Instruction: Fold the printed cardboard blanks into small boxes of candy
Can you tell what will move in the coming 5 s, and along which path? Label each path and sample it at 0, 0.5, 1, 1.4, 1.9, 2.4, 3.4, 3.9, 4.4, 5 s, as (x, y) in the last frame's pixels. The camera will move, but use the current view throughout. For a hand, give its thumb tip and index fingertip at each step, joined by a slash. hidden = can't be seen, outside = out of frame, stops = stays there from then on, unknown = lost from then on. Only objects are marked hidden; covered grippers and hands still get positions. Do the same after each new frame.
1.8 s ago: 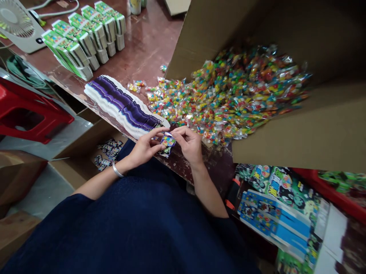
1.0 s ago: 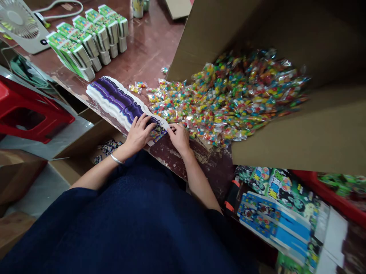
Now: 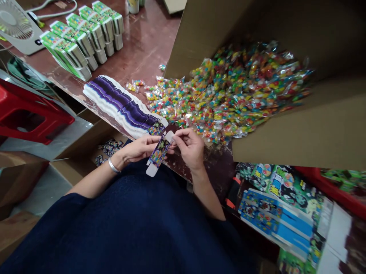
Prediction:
purple printed candy box: (160, 151) (162, 147) (161, 141) (164, 139) (165, 146) (164, 146) (165, 148) (168, 142) (168, 139) (170, 140)
left hand: (161, 147)/(169, 147) (160, 149)/(168, 149) (165, 144)/(165, 144) (164, 141)/(158, 125) (166, 146)/(165, 134) (164, 144)/(160, 134) (163, 147)/(158, 138) (161, 149)/(162, 143) (164, 146)/(166, 140) (169, 147)/(169, 129)
right hand: (175, 135)/(177, 135) (172, 141)/(174, 129) (170, 141)/(175, 135) (169, 136)/(171, 131) (172, 135)/(172, 137) (168, 133)/(171, 135) (194, 132)/(195, 128) (189, 131)/(191, 129) (196, 128)/(197, 128) (181, 135)/(180, 132)

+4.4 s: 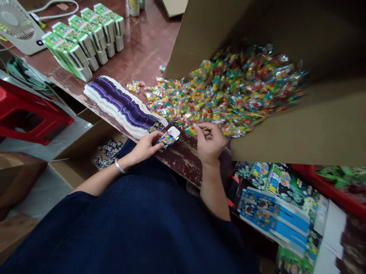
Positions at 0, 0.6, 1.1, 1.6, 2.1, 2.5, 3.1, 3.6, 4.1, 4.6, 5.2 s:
purple printed candy box: (168, 139) (171, 139) (169, 143) (167, 142) (151, 147) hidden hidden hidden hidden hidden hidden
purple printed candy box: hidden hidden hidden hidden (157, 128) (156, 129) (163, 132) (164, 140) (163, 136) (165, 142) (162, 143)
left hand: (164, 145)/(166, 139) (169, 145)/(169, 128) (171, 146)/(163, 131) (167, 147)/(167, 129) (149, 149)/(151, 141) (146, 134)/(148, 124) (157, 138)/(156, 132) (164, 144)/(171, 138) (166, 137)/(163, 135) (165, 141)/(166, 128) (162, 141)/(159, 130)
right hand: (196, 127)/(196, 127) (181, 134)/(180, 131) (175, 132)/(179, 131) (171, 130)/(174, 134) (166, 138)/(165, 137) (167, 125)/(165, 121) (176, 124)/(178, 127) (173, 137)/(173, 126) (169, 137)/(174, 131) (169, 135)/(172, 129) (167, 131)/(171, 132)

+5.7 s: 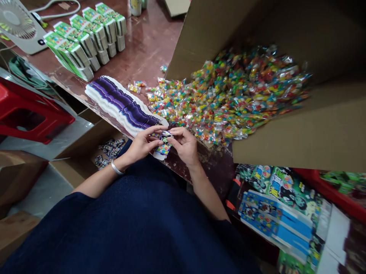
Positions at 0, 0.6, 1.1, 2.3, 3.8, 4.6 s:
purple printed candy box: (163, 146) (162, 140) (169, 142) (167, 140) (162, 144) hidden
clear packet of colorful candy: hidden (207, 135) (193, 137) hidden hidden hidden
left hand: (164, 143)/(167, 130) (160, 151)/(165, 135) (167, 147)/(167, 141) (165, 144)/(164, 130) (164, 143)/(165, 133) (149, 134)/(151, 123)
right hand: (169, 136)/(171, 136) (203, 135)/(203, 131) (207, 131)/(207, 133) (173, 135)/(171, 133) (167, 135)/(167, 138) (167, 127)/(166, 125)

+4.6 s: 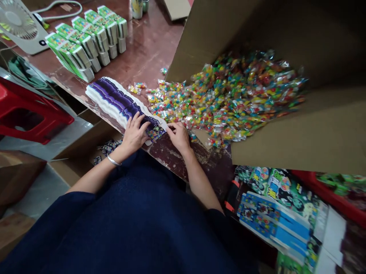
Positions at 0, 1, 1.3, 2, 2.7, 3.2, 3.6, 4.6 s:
purple printed candy box: (156, 132) (165, 145) (169, 147) (166, 148) (168, 148) (165, 150) (168, 142) (172, 141)
left hand: (149, 135)/(152, 124) (164, 150)/(172, 143) (172, 152)/(173, 150) (168, 147)/(169, 136) (168, 148)/(166, 135) (167, 147)/(169, 138) (165, 147)/(162, 135) (170, 147)/(170, 140)
right hand: (167, 128)/(166, 126) (172, 143)/(171, 132) (172, 148)/(179, 145) (173, 140)/(172, 138) (172, 136)/(174, 138) (170, 142)/(170, 142) (190, 138)/(194, 133) (181, 132)/(181, 136)

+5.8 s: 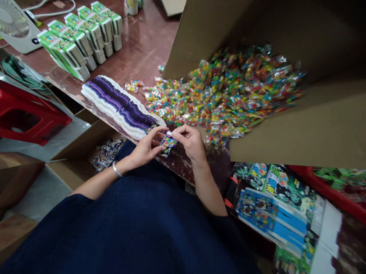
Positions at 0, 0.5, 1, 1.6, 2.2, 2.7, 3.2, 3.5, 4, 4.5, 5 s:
purple printed candy box: (168, 144) (147, 145) hidden hidden hidden hidden hidden hidden hidden hidden hidden
purple printed candy box: hidden (155, 129) (153, 132) (158, 141) (161, 147) (166, 139) (164, 145) (161, 145) (161, 147) (162, 154) (159, 134)
left hand: (166, 148)/(168, 131) (143, 147)/(147, 138) (147, 134)/(151, 126) (161, 144)/(158, 142) (166, 152)/(167, 147) (165, 140)/(162, 121) (165, 143)/(161, 133) (163, 143)/(157, 134) (163, 144)/(164, 132) (163, 151)/(158, 145) (157, 143)/(158, 133)
right hand: (171, 132)/(174, 135) (169, 135)/(166, 130) (164, 127)/(163, 125) (173, 130)/(175, 131) (166, 146)/(174, 143) (171, 137)/(175, 127) (172, 135)/(174, 133) (167, 134)/(170, 135) (166, 138)/(168, 136) (172, 133)/(171, 134) (179, 128)/(178, 127)

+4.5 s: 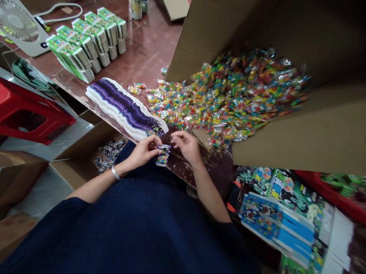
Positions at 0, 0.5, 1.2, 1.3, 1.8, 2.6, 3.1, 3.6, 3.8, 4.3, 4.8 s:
purple printed candy box: (163, 155) (161, 136) (158, 134) (159, 133) (170, 140) (168, 141) (168, 144) (168, 143) (167, 144) (125, 146) hidden
left hand: (164, 152)/(159, 146) (158, 144)/(159, 134) (157, 140)/(156, 131) (158, 140)/(157, 131) (165, 145)/(166, 140) (165, 145)/(165, 133) (170, 144)/(166, 135) (165, 144)/(164, 130) (165, 145)/(166, 129) (127, 147)/(134, 141) (150, 137)/(153, 129)
right hand: (173, 135)/(173, 135) (180, 129)/(179, 129) (180, 135)/(175, 132) (181, 136)/(176, 134) (185, 123)/(187, 127) (172, 135)/(168, 138) (174, 134)/(176, 133) (170, 132)/(173, 134) (170, 132)/(172, 136) (167, 133)/(165, 131) (160, 132)/(161, 128)

